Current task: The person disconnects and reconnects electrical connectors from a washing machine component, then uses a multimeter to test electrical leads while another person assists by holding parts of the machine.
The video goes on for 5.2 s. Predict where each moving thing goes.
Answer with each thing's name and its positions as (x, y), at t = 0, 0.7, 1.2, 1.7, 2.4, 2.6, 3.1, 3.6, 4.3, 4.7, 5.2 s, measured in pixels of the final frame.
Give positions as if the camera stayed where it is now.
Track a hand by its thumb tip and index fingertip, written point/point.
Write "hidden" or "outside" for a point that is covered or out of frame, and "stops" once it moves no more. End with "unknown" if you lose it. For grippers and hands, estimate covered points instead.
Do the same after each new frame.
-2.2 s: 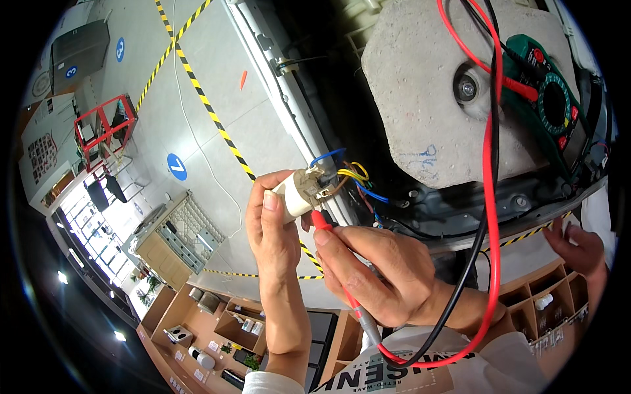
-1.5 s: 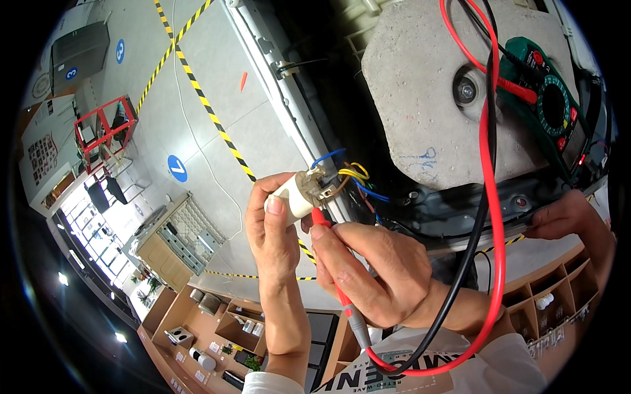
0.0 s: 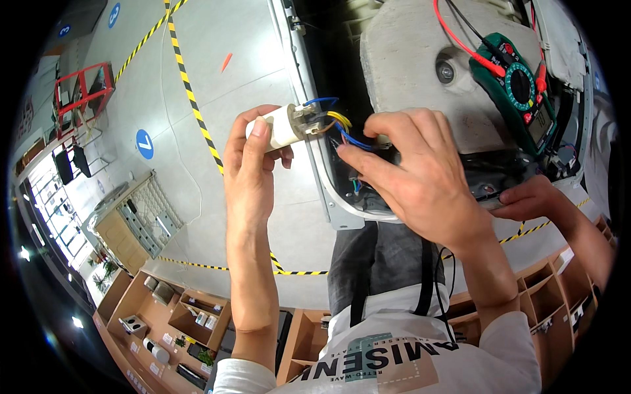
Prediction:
black connector with yellow wires: (317, 116) (326, 121) (327, 115) (327, 114) (327, 118) (331, 118) (329, 117) (322, 120) (361, 126) (320, 132) (325, 124)
left hand: (258, 119)/(279, 109) (267, 127)/(272, 108) (271, 118)/(277, 104) (275, 118)/(278, 102) (289, 130)/(276, 107) (293, 124)/(283, 105) (282, 123)/(277, 105) (285, 129)/(271, 107) (266, 133)/(267, 111) (275, 145)/(265, 113) (278, 141)/(265, 108)
right hand: (381, 170)/(364, 150) (345, 123)/(342, 114) (348, 125)/(343, 115) (345, 124)/(341, 113) (344, 126)/(342, 117) (345, 125)/(342, 117) (348, 124)/(346, 112) (346, 120)/(343, 112) (361, 136)/(352, 115) (340, 137)/(335, 128) (340, 126)/(337, 114)

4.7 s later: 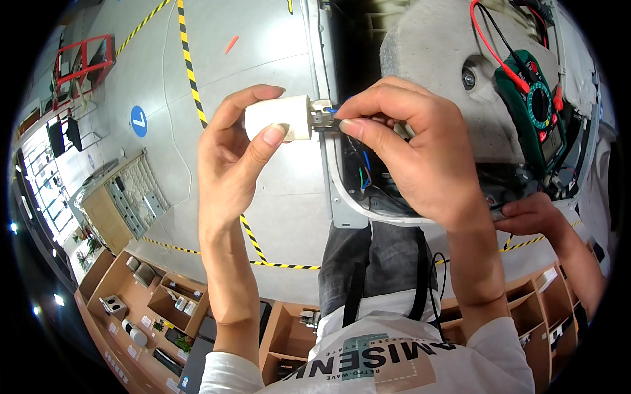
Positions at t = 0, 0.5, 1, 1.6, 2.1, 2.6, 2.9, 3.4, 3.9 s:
white cylindrical capacitor: (279, 119) (283, 116) (285, 114) (289, 114) (292, 115) (290, 114) (290, 113) (287, 135) (288, 118)
black connector with yellow wires: (333, 122) (338, 114) (339, 110) (337, 114) (340, 112) (340, 112) (335, 110) (339, 125) (315, 112)
left hand: (286, 130)/(277, 95) (289, 126)/(277, 90) (290, 121)/(282, 90) (294, 123)/(283, 89) (304, 130)/(288, 90) (303, 128)/(286, 90) (305, 129)/(286, 90) (303, 157)/(281, 119) (295, 123)/(283, 99)
right hand: (356, 130)/(353, 119) (358, 118)/(357, 105) (368, 121)/(357, 109) (362, 125)/(360, 110) (371, 122)/(362, 106) (367, 119)/(368, 103) (363, 114)/(361, 105) (365, 139)/(360, 114) (393, 127)/(397, 112)

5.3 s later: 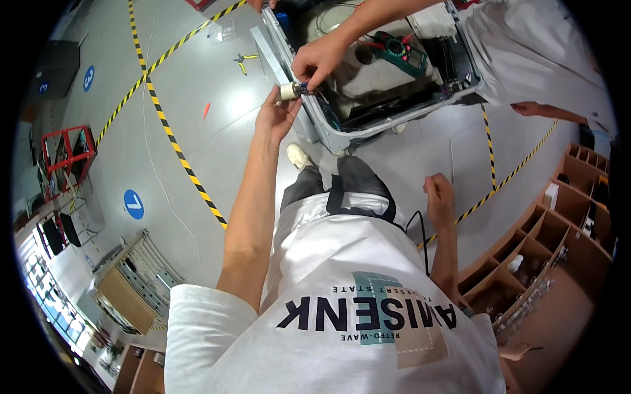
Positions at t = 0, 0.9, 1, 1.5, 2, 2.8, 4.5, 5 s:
left hand: (275, 86)/(287, 88) (271, 83)/(284, 85) (270, 83)/(283, 85) (266, 83)/(274, 85) (272, 89)/(276, 88) (278, 89)/(288, 93) (252, 196)/(250, 201) (252, 182)/(253, 186)
right hand: (428, 178)/(431, 190) (436, 177)/(439, 192) (438, 174)/(440, 188) (437, 171)/(443, 181) (403, 117)/(416, 102) (393, 110)/(409, 98) (397, 117)/(408, 105) (392, 118)/(402, 107)

